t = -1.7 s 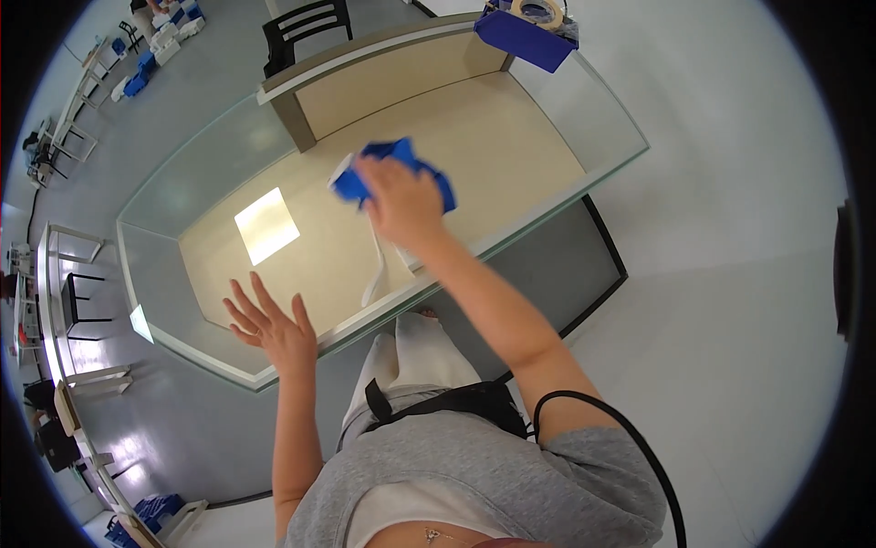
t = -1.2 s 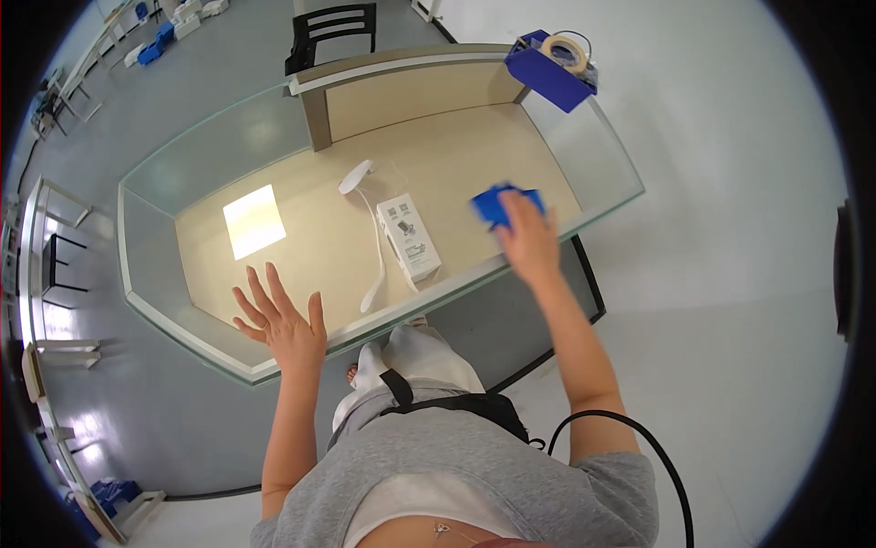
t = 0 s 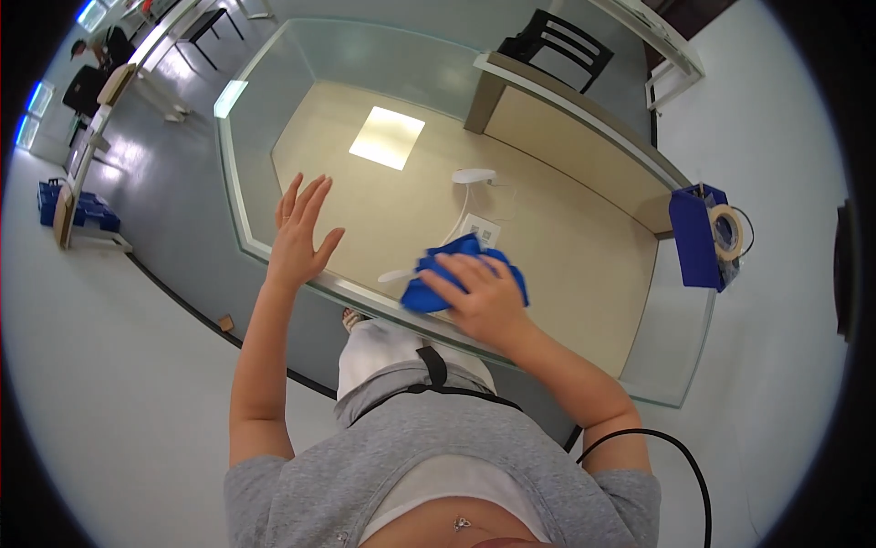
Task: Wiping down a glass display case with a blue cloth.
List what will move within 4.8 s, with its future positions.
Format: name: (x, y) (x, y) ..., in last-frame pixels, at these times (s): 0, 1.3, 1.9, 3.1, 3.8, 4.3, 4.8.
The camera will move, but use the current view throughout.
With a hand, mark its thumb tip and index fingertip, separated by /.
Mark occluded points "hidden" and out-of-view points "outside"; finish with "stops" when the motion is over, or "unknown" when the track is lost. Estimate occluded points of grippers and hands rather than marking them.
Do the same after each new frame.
blue cloth: (463, 274) (443, 184) (454, 213) (434, 90) (433, 177) (437, 189) (442, 100)
right hand: (449, 302)/(427, 273) (427, 200)/(410, 175) (428, 227)/(419, 200) (412, 93)/(408, 78) (408, 202)/(398, 173) (411, 212)/(401, 185) (418, 102)/(413, 88)

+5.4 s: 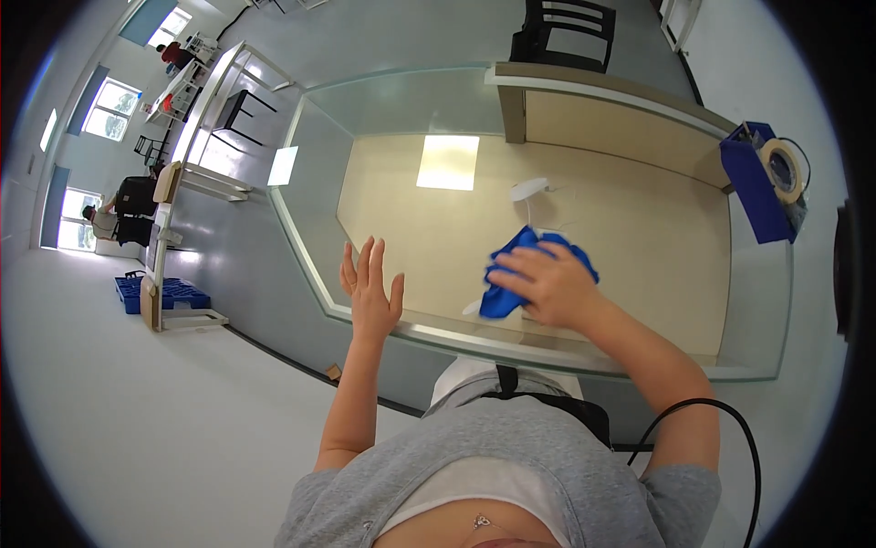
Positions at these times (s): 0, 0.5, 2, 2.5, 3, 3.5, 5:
blue cloth: (537, 271) (498, 83) (679, 304) (739, 304) (768, 255) (751, 346) (759, 236)
left hand: (397, 275)/(380, 242) (409, 283)/(393, 248) (397, 255)/(385, 230) (410, 274)/(384, 255) (616, 353)/(618, 320) (673, 331)/(678, 290) (657, 323)/(644, 305)
right hand: (522, 297)/(496, 274) (469, 84)/(464, 69) (667, 333)/(693, 309) (731, 321)/(749, 301) (768, 261)/(779, 250) (750, 359)/(765, 335) (762, 261)/(769, 240)

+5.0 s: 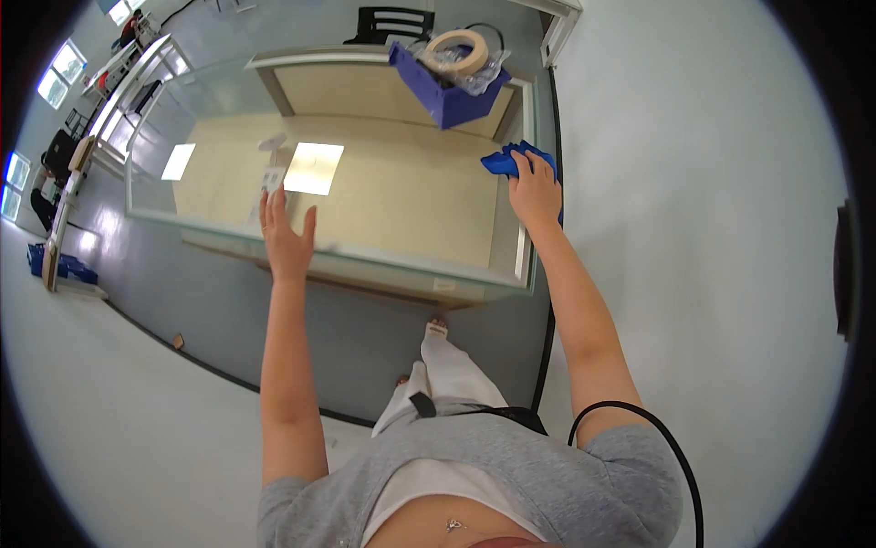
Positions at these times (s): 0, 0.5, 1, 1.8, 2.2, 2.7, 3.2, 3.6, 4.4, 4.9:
blue cloth: (521, 163) (466, 250) (355, 228) (383, 208) (381, 201) (309, 151) (355, 206) (282, 136) (443, 232) (408, 202)
left hand: (313, 211)/(284, 187) (380, 414)/(365, 402) (367, 410)/(360, 415) (423, 430)/(422, 437) (384, 384)/(378, 385) (365, 419)/(361, 420) (320, 371)/(318, 371) (341, 422)/(342, 426) (354, 343)/(351, 344) (334, 391)/(336, 399)
right hand: (514, 178)/(518, 153) (461, 271)/(446, 244) (343, 250)/(324, 227) (404, 152)/(393, 136) (378, 234)/(350, 216) (286, 179)/(275, 161) (335, 237)/(314, 220) (250, 162)/(247, 148) (436, 273)/(411, 258) (393, 232)/(369, 217)

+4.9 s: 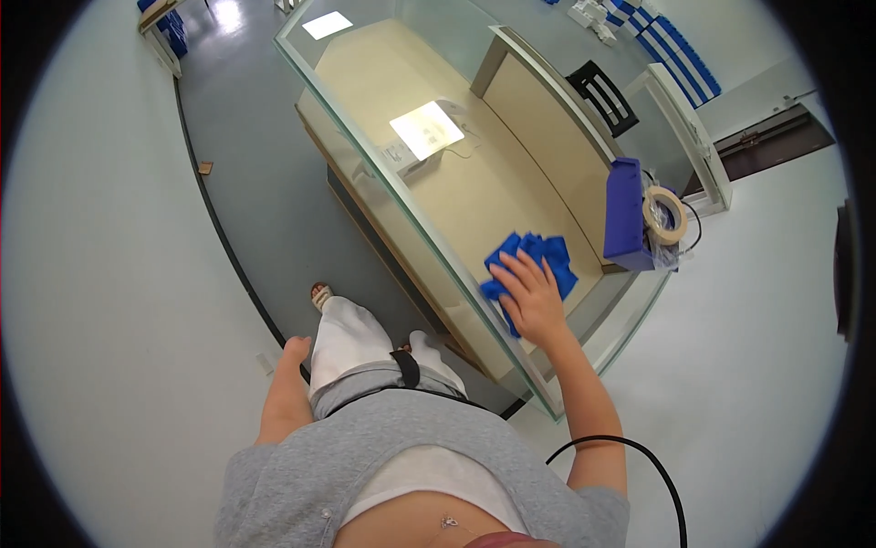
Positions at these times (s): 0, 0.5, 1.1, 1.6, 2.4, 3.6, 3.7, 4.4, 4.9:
blue cloth: (528, 278) (529, 129) (474, 230) (468, 64) (474, 37) (452, 109) (408, 82) (393, 4) (315, 63)
left hand: (309, 337)/(304, 343) (265, 291)/(262, 292) (288, 254)/(286, 256) (252, 299)/(245, 307) (234, 250)/(231, 257) (246, 191)/(245, 194) (249, 188)/(247, 190) (208, 261)/(204, 268) (220, 195)/(219, 199)
right hand: (503, 295)/(497, 267) (491, 115)/(501, 102) (439, 244)/(434, 212) (441, 65)/(438, 51) (442, 27)/(455, 19) (407, 95)/(427, 82) (368, 81)/(380, 65) outside (281, 80)/(283, 63)

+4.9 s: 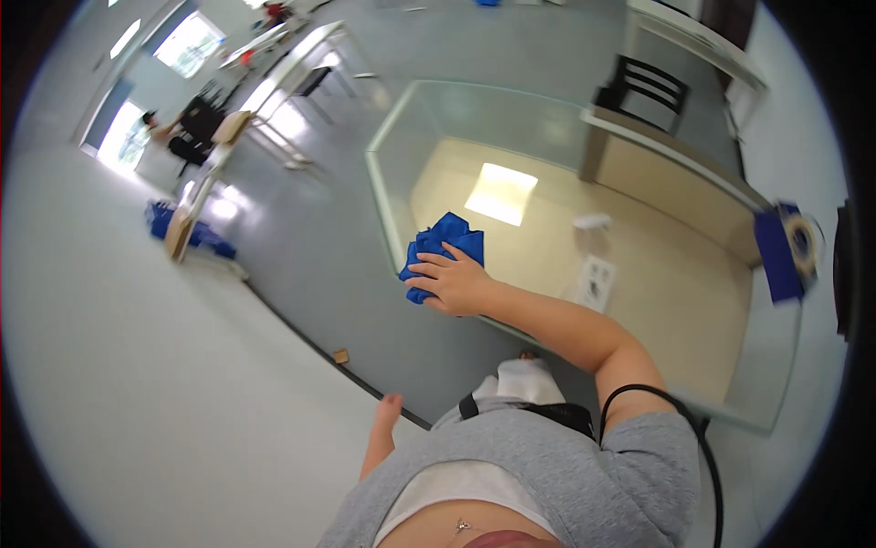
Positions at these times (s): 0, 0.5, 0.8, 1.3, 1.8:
blue cloth: (442, 256) (726, 350) (615, 275) (691, 326) (778, 358)
left hand: (401, 397)/(399, 398) (420, 386)/(419, 385) (408, 393)/(405, 395) (460, 392)/(454, 394) (485, 426)/(476, 416)
right hand: (429, 301)/(413, 280) (713, 324)/(727, 311) (581, 270)/(594, 250) (660, 325)/(669, 303) (775, 336)/(784, 329)

